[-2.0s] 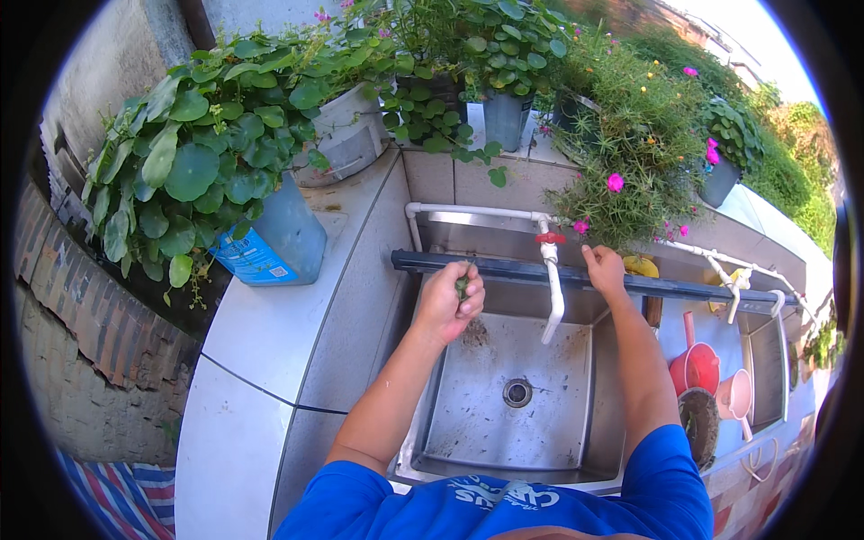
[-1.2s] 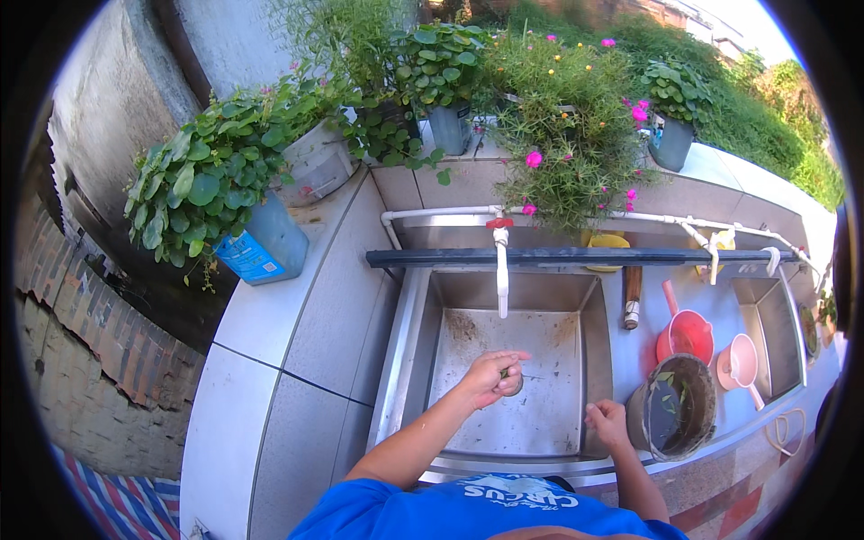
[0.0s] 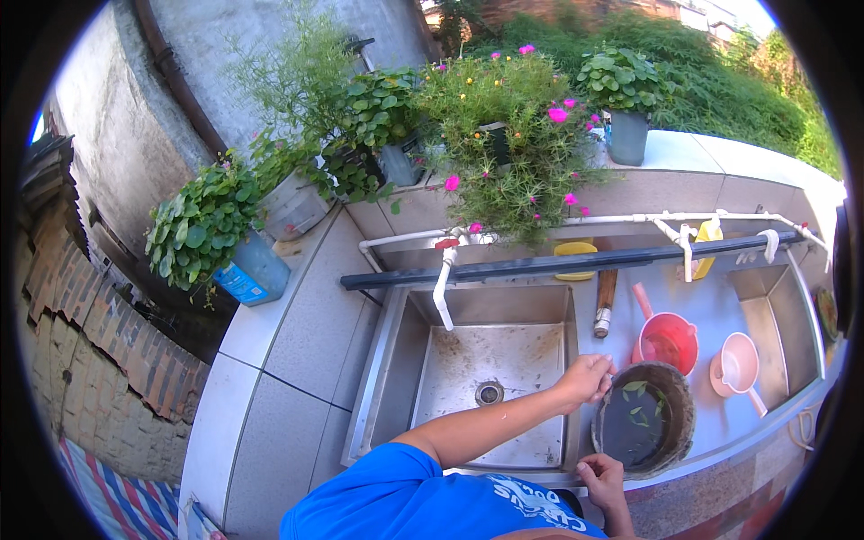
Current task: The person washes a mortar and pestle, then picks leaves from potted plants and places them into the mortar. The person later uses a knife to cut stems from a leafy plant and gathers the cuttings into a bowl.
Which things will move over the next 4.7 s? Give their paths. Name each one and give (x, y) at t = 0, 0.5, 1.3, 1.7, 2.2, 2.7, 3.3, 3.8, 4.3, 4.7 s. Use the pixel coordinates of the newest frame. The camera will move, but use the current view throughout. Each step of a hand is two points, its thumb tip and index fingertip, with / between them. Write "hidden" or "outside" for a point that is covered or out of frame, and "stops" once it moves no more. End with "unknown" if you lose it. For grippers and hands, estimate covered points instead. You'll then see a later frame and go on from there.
dark dirty bucket with handle: (644, 418) (644, 418) (644, 418) (644, 418) (643, 421) (647, 422) (652, 423) (664, 421) (676, 431) (712, 451)
handful of small green leaves: hidden hidden (635, 423) (635, 423) (635, 423) (635, 423) (642, 422) (650, 436) (656, 441) (705, 451)
left hand: (611, 353)/(612, 373) (608, 336)/(602, 371) (664, 376)/(653, 384) (626, 380)/(631, 375) (560, 417)/(564, 413) (591, 477)/(602, 459) (611, 481)/(614, 475) (676, 421)/(667, 415) (694, 424)/(679, 421) (749, 434)/(739, 432)
right hand: (578, 466)/(578, 467) (595, 470)/(593, 473) (608, 487)/(606, 487) (630, 479)/(622, 483) (640, 471)/(642, 471) (665, 468)/(664, 467) (698, 493)/(694, 497) (692, 521)/(686, 526) outside outside

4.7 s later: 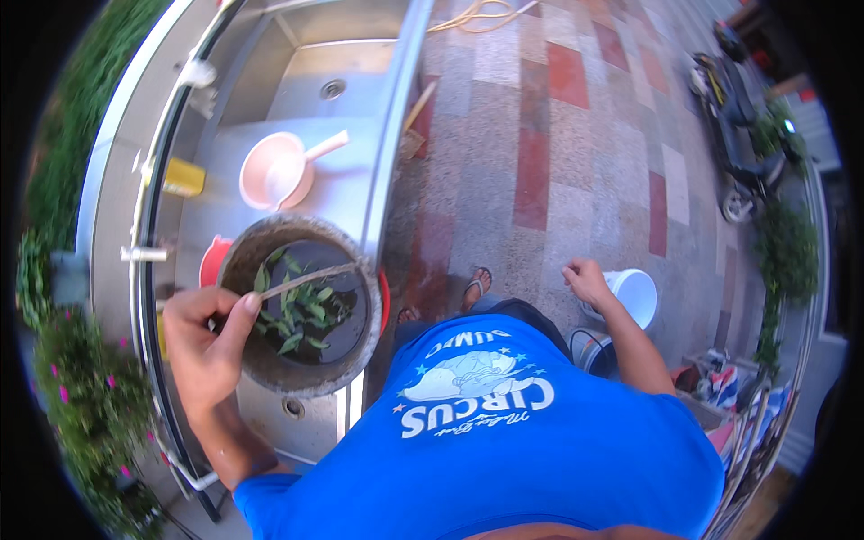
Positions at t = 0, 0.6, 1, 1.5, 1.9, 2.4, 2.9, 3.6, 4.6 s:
dark dirty bucket with handle: (297, 305) (524, 154) (609, 120) (648, 120) (680, 141) (709, 161) (722, 181) (723, 210) (739, 215)
handful of small green leaves: (300, 308) (508, 160) (588, 128) (632, 122) (667, 143) (701, 166) (716, 183) (721, 211) (739, 218)
left hand: (253, 293)/(240, 323) (512, 103)/(490, 119) (600, 93)/(585, 98) (642, 96)/(635, 98) (671, 121)/(666, 122) (692, 157)/(684, 154) (708, 173)/(701, 169) (708, 205)/(703, 199) (723, 216)/(718, 211)
right hand: (564, 270)/(565, 275) (609, 287)/(607, 291) (620, 312)/(617, 318) (622, 328)/(616, 334) (688, 307)/(684, 310) (702, 311)/(698, 313) (701, 321)/(698, 325) (730, 308)/(727, 310) (741, 302)/(739, 302)

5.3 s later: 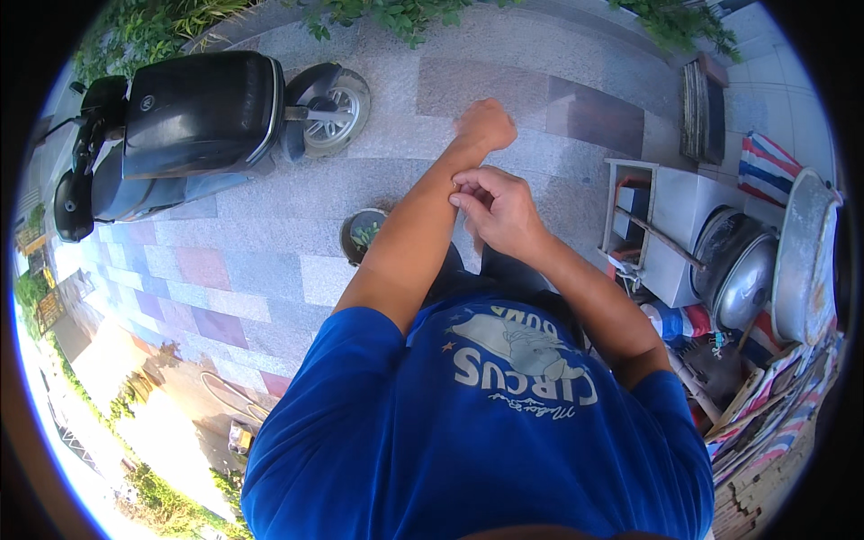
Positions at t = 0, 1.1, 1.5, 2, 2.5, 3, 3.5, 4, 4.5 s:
left hand: (507, 117)/(486, 111) (442, 103)/(434, 104) (565, 75)/(554, 74) (600, 59)/(600, 63) outside outside outside stops
right hand: (455, 201)/(457, 186) (612, 140)/(615, 148) (658, 112)/(653, 115) (639, 59)/(641, 66) outside outside outside outside outside

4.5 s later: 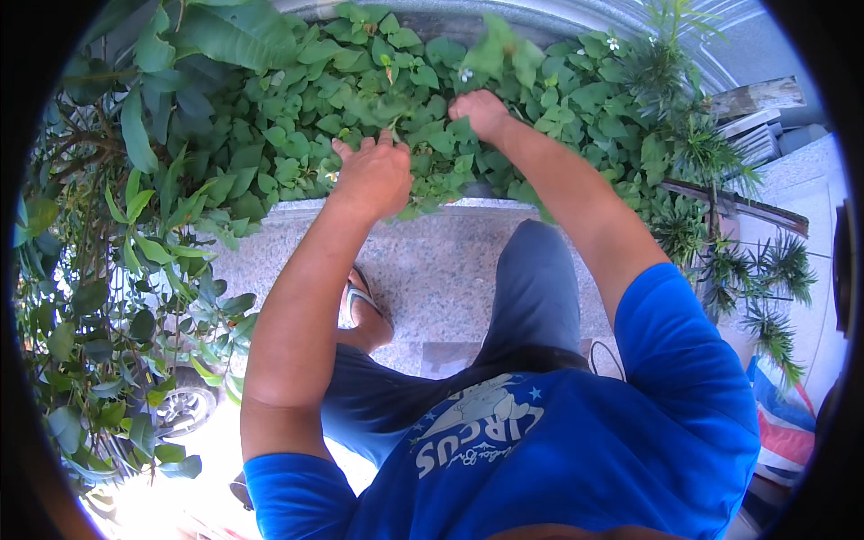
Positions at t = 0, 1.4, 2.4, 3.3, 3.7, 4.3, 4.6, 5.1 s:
left hand: (401, 179)/(392, 155) (402, 184)/(389, 150) (442, 266)/(432, 232) (440, 264)/(431, 231) (451, 213)/(459, 161) (386, 210)/(388, 173) (391, 214)/(387, 176) (395, 212)/(385, 180)
right hand: (459, 126)/(457, 126) (460, 48)/(467, 40) (445, 132)/(453, 126) (441, 123)/(444, 124) (424, 120)/(421, 125) (476, 126)/(470, 120) (448, 126)/(445, 122) (463, 134)/(461, 126)

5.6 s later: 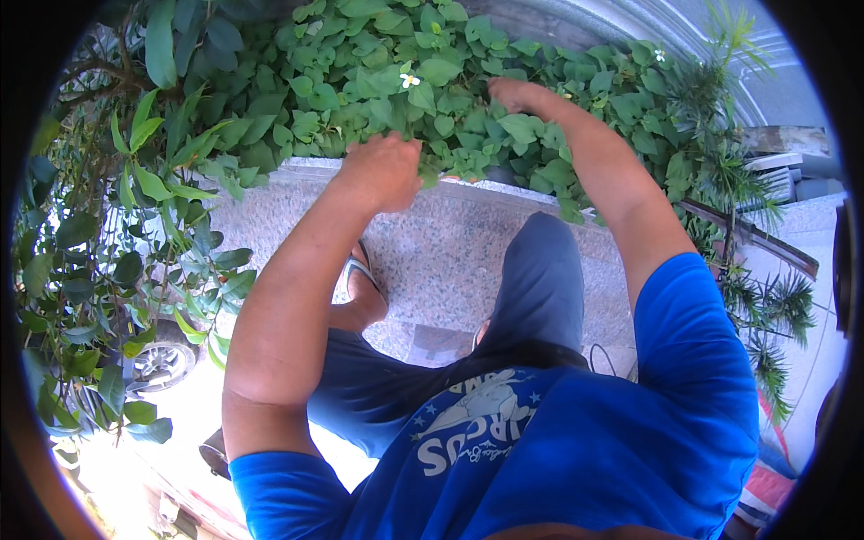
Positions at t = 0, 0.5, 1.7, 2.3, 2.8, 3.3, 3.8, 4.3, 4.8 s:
left hand: (413, 182)/(407, 150) (410, 183)/(407, 148) (429, 80)/(435, 56) (451, 103)/(426, 114) (470, 130)/(444, 133) (468, 145)/(442, 148) (466, 142)/(439, 146) (469, 139)/(444, 148) (464, 99)/(442, 124)
right hand: (493, 116)/(489, 105) (485, 118)/(487, 114) (372, 16)/(375, 35) (558, 86)/(565, 78) (566, 89)/(566, 77) (582, 104)/(585, 98) (585, 110)/(589, 106) (599, 100)/(607, 98) (573, 48)/(577, 47)

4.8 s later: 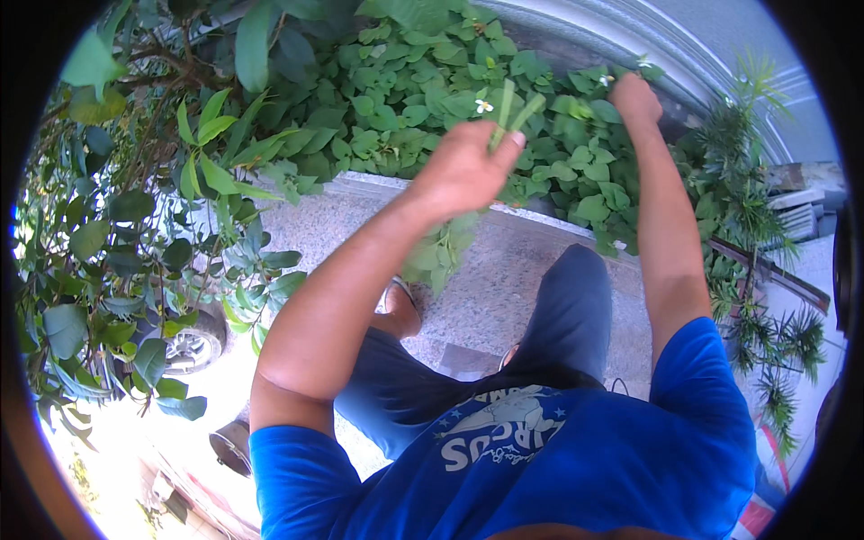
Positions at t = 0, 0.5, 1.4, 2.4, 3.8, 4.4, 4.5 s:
bunch of leafy green stems: (466, 196) (450, 175) (352, 169) (415, 183) (444, 187) (465, 198) (473, 205)
left hand: (523, 134)/(500, 154) (434, 77)/(461, 92) (381, 124)/(367, 138) (460, 164)/(424, 177) (483, 181)/(449, 184) (501, 200)/(469, 202) (507, 207)/(477, 208)
right hand: (620, 88)/(623, 87) (449, 73)/(445, 81) (467, 119)/(466, 111) (629, 198)/(655, 192) (651, 177)/(664, 163) (638, 252)/(650, 245) (627, 250)/(643, 237)

